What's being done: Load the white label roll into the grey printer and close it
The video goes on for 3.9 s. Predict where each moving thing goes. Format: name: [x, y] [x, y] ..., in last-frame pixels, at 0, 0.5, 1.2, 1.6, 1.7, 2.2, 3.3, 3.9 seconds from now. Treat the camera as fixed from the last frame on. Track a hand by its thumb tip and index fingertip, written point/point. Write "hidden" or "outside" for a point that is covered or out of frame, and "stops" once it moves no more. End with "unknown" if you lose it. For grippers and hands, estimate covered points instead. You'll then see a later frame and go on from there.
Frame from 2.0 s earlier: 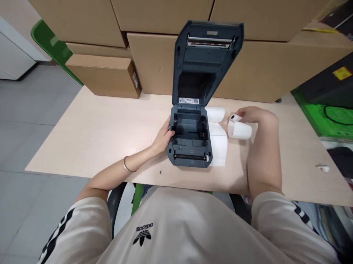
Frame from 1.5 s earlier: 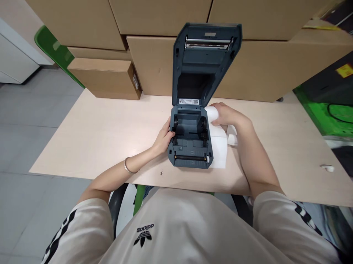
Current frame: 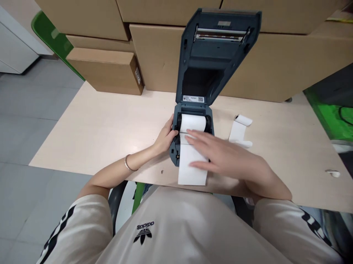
grey label printer with hinged lid: [200, 95] [200, 95] [201, 94] [198, 132] [198, 132] [197, 133] [202, 114] [200, 95]
left hand: [177, 131]/[180, 112] [178, 127]/[180, 111] [164, 117]/[179, 112] [163, 116]/[178, 114] [165, 117]/[178, 114] [173, 122]/[177, 116] unknown
right hand: [190, 164]/[180, 138] [186, 180]/[179, 158] [236, 80]/[214, 75] [211, 127]/[198, 105] [209, 135]/[196, 108] [219, 132]/[209, 100] [220, 115]/[215, 92] [219, 90]/[223, 96]

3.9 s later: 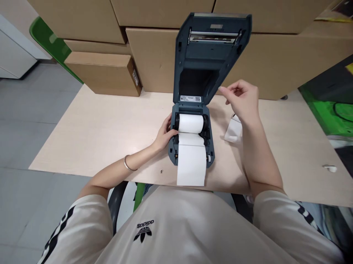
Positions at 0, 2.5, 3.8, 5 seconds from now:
small white paper roll: [234, 127] hidden [189, 131] [190, 130]
left hand: [177, 132]/[176, 112] [176, 131]/[177, 112] [177, 131]/[176, 112] [164, 118]/[177, 111]

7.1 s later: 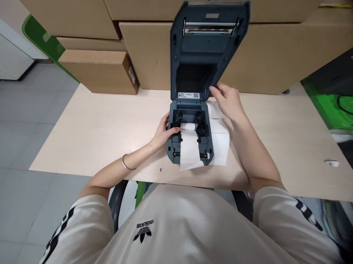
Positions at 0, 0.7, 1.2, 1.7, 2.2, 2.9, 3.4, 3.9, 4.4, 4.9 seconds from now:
large white label roll: [216, 111] [216, 111] [216, 111] [216, 111] [209, 112] [193, 114] [187, 120] stops
small white paper roll: [188, 128] [188, 129] [207, 115] [236, 116] stops
left hand: [178, 129]/[174, 112] [173, 128]/[178, 111] [173, 128]/[178, 110] [175, 125]/[177, 110] [173, 127]/[177, 109] [174, 126]/[177, 110] [173, 127]/[176, 110] [173, 127]/[176, 110] [168, 116]/[180, 108] [158, 112]/[174, 109]
right hand: [211, 85]/[208, 87] [190, 127]/[185, 126] [205, 120]/[198, 113] [231, 119]/[236, 114] unknown

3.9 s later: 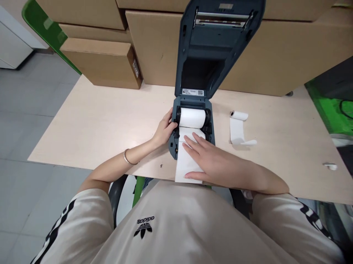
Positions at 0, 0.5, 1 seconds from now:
left hand: [176, 124]/[179, 106] [172, 112]/[183, 104] [161, 108]/[178, 106]
right hand: [182, 178]/[179, 147] [237, 80]/[233, 80] [275, 37]/[220, 51]

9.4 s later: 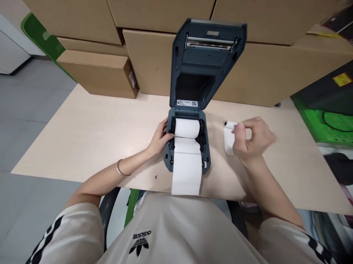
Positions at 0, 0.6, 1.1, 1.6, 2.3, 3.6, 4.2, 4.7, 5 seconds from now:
large white label roll: [187, 128] [187, 128] [185, 128] [236, 107] [216, 124] stops
small white paper roll: [230, 127] [230, 127] [230, 127] [231, 126] [232, 125] [183, 134] [184, 126] [182, 126] [182, 132]
right hand: [234, 119]/[229, 121] [247, 45]/[223, 41] [186, 136]/[183, 124] [223, 126]/[227, 99] [228, 127]/[226, 109] [184, 135]/[179, 133] [211, 148]/[206, 141] [185, 131]/[188, 127] [191, 162]/[184, 163]

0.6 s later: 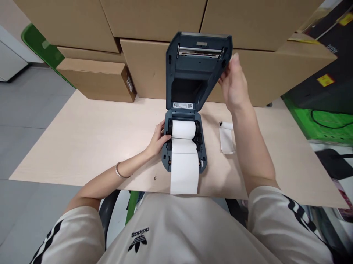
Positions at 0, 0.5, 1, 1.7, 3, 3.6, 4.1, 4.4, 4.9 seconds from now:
large white label roll: [184, 130] [182, 129] [227, 108] [209, 124] stops
small white paper roll: [227, 127] [227, 127] [227, 126] [227, 125] [180, 135] [181, 128] [179, 127] [179, 133] [181, 134]
right hand: [234, 51]/[213, 48] [183, 137]/[180, 125] [218, 126]/[220, 101] [224, 127]/[221, 110] [181, 136]/[177, 134] [208, 148]/[203, 142] [182, 132]/[184, 128] [189, 162]/[181, 162] [190, 170]/[184, 166]

